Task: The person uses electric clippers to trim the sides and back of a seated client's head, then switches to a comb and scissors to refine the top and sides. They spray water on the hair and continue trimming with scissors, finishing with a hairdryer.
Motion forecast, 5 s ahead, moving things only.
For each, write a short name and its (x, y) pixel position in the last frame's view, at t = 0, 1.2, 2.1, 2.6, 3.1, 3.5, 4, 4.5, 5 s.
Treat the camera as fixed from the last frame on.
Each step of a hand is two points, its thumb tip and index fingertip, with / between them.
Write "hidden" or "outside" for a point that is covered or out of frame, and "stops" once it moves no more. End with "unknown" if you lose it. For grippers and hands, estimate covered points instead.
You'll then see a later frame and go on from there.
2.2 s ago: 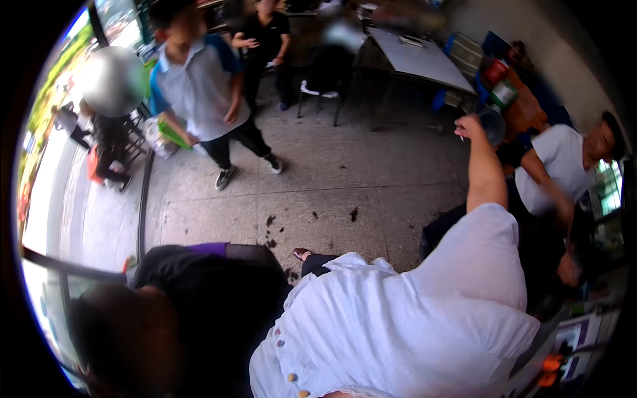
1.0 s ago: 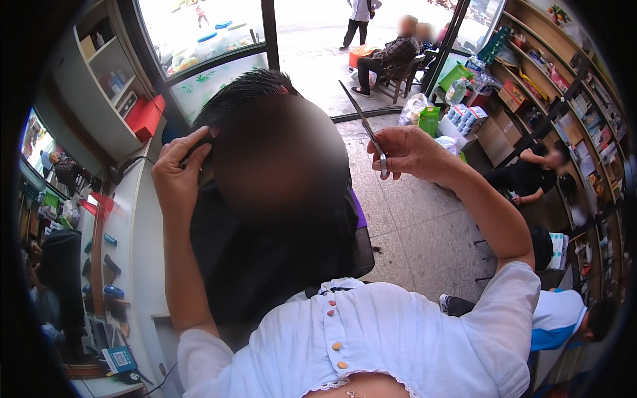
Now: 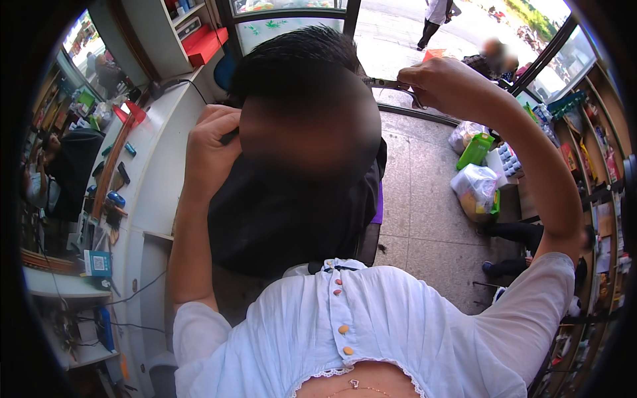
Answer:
silver thinning scissors: (386, 85) (376, 79) (337, 72) (331, 68) (329, 72) (327, 75) (325, 78) (376, 90) (383, 82)
red comb with black handle: (229, 136) (239, 141) (234, 142) (232, 133) (226, 114) (235, 121) (273, 101) (223, 131) (224, 122)
left hand: (249, 132)/(254, 112) (260, 139)/(261, 119) (254, 139)/(253, 119) (248, 135)/(245, 117) (239, 114)/(237, 100) (252, 119)/(252, 99) (241, 107)/(246, 91) (245, 130)/(249, 114) (248, 124)/(254, 113)
right hand: (423, 102)/(412, 85) (429, 110)/(419, 82) (391, 82)/(392, 78) (385, 111)/(379, 78) (389, 86)/(379, 65) (402, 112)/(401, 81) (386, 112)/(388, 101) (404, 114)/(399, 100) (415, 106)/(408, 89)

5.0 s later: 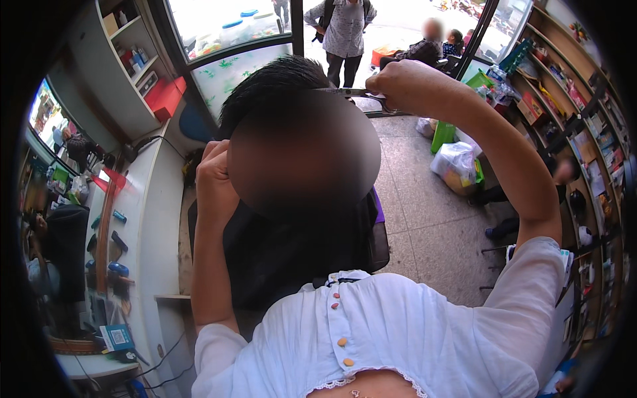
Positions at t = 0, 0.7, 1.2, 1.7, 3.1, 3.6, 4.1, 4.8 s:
silver thinning scissors: (358, 94) (363, 99) (327, 93) hidden (339, 83) (357, 93) (357, 102) (327, 77)
red comb with black handle: (226, 162) (222, 153) (237, 175) (239, 177) hidden (249, 106) (248, 97) (221, 160)
left hand: (249, 160)/(253, 148) (235, 152)/(232, 137) (251, 165)/(248, 152) (251, 167)/(247, 152) (239, 146)/(240, 131) (227, 127)/(228, 110) (218, 122)/(215, 110) (235, 155)/(234, 139)
right hand: (391, 107)/(381, 94) (391, 120)/(372, 94) (369, 94)/(369, 96) (351, 89)/(355, 86) (383, 105)/(370, 85) (395, 120)/(385, 101) (393, 115)/(383, 103) (380, 89)/(366, 73)

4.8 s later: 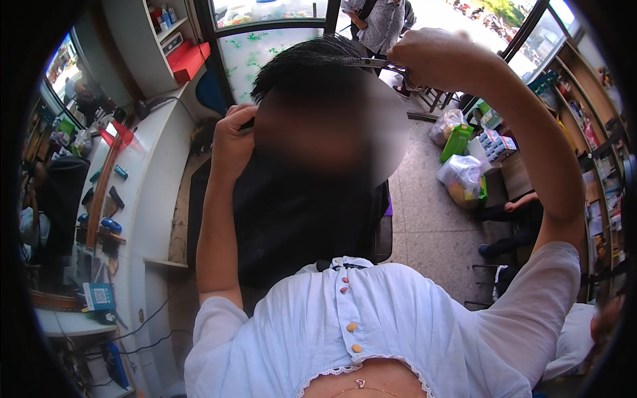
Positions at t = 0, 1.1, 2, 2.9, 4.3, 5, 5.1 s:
silver thinning scissors: (372, 63) (359, 75) (392, 83) (383, 73) hidden (345, 52) (358, 52)
red comb with black handle: (248, 122) (263, 84) (288, 67) (288, 54) (278, 84) (264, 110) (273, 80)
left hand: (263, 120)/(266, 104) (246, 116)/(244, 103) (251, 88)/(250, 76) (256, 74)/(252, 67) (255, 113)/(256, 102) (264, 114)/(264, 102) (248, 106)/(248, 95)
right hand: (420, 85)/(409, 68) (399, 82)/(386, 68) (428, 114)/(424, 92) (416, 100)/(423, 89) (390, 83)/(388, 72) (381, 70)/(376, 46) (403, 84)/(400, 53)

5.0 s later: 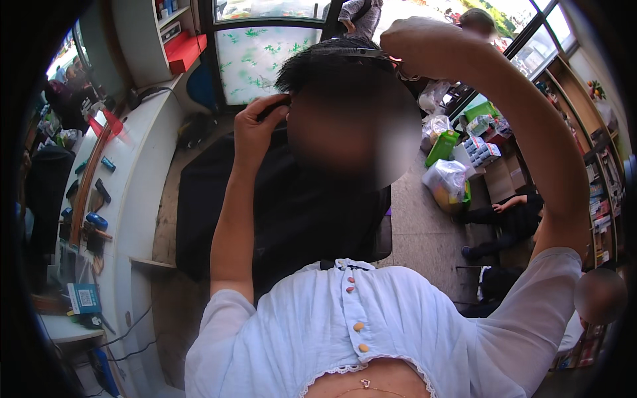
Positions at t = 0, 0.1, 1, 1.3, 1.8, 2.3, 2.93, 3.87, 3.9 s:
silver thinning scissors: (376, 55) (389, 57) (416, 76) (411, 83) (410, 81) (412, 76) (390, 75) (356, 69) (356, 66)
red comb with black handle: (284, 101) (295, 73) (327, 58) (310, 72) (308, 66) (315, 68) (306, 67) (310, 91) (305, 95)
left hand: (284, 106)/(284, 94) (267, 96)/(267, 85) (293, 65)/(292, 55) (326, 76)/(329, 62) (310, 69)/(307, 61) (282, 77)/(281, 71) (274, 92)/(274, 82) (277, 119)/(277, 105) (281, 124)/(282, 109)
right hand: (409, 77)/(405, 54) (429, 92)/(425, 63) (444, 114)/(443, 95) (423, 109)/(427, 103) (426, 104)/(427, 102) (444, 106)/(444, 96) (429, 97)/(425, 79) (389, 66)/(394, 64) (388, 60)/(393, 58)

